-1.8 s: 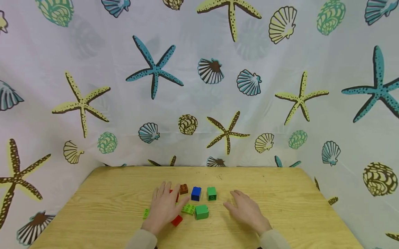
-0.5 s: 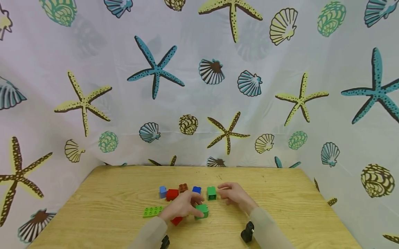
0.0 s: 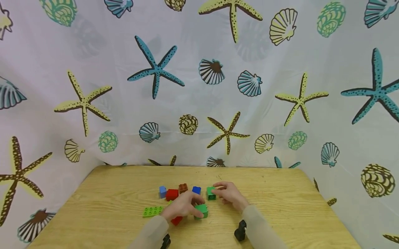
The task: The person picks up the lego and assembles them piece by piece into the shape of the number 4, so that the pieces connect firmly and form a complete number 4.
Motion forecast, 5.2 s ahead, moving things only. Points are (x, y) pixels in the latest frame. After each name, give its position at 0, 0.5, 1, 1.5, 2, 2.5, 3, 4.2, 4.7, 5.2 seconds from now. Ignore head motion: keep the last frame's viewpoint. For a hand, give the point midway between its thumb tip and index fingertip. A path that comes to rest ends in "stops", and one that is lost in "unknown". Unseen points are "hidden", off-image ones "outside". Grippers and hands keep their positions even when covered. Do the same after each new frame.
green lego brick: (201, 211) (201, 211) (198, 205) (199, 202) (201, 198) (207, 197) (211, 195) (222, 202) stops
green lego brick: (211, 193) (213, 195) (213, 196) (215, 196) (217, 201) (218, 205) (218, 206) (220, 213) stops
left hand: (194, 200) (194, 198) (191, 194) (190, 188) (191, 187) (197, 188) (200, 187) (210, 194) stops
right hand: (201, 181) (201, 182) (202, 185) (204, 186) (204, 190) (204, 196) (205, 197) (208, 200) stops

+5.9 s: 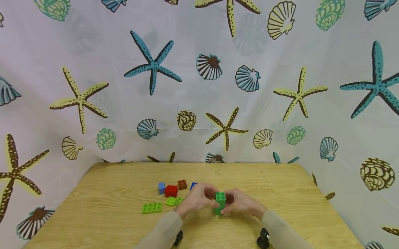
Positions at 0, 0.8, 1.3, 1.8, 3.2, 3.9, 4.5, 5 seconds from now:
long lime green lego plate: (179, 201) (179, 201) (179, 201) (179, 201) (179, 201) (186, 206) (189, 204) (199, 194)
left hand: (208, 192) (208, 192) (202, 188) (192, 185) (181, 195) (181, 197) (183, 195) (190, 187)
right hand: (207, 198) (208, 189) stops

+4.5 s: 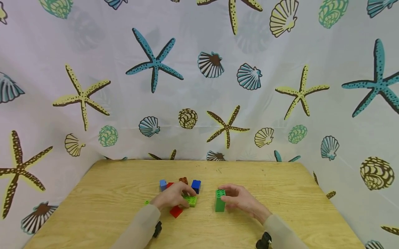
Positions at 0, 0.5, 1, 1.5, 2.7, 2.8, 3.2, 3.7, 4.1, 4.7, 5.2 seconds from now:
long lime green lego plate: (190, 200) (197, 191) (204, 189) (214, 190) stops
left hand: (184, 193) (191, 185) (199, 183) (207, 184) (210, 185) (210, 185) (208, 181) (205, 181) (198, 185) (182, 181) (167, 183)

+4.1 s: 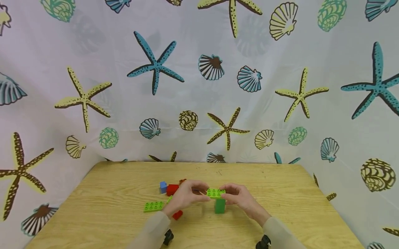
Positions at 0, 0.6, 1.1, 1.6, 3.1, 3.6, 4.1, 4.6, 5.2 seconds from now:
long lime green lego plate: (154, 206) (154, 206) (154, 206) (154, 206) (159, 206) (169, 205) (177, 199) (185, 192) (191, 189)
left hand: (199, 186) (182, 183) (167, 185) (154, 192) (156, 198) (165, 197) (174, 192) (181, 184) (186, 182)

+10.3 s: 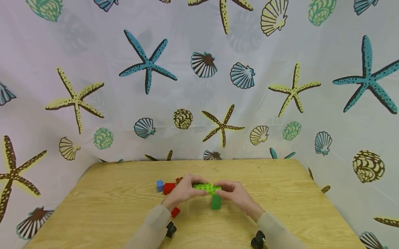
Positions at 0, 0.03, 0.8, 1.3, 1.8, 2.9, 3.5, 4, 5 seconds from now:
left hand: (199, 182) (199, 182) (200, 180) (199, 179) (197, 181) (192, 180) (181, 180) (172, 191) (167, 204)

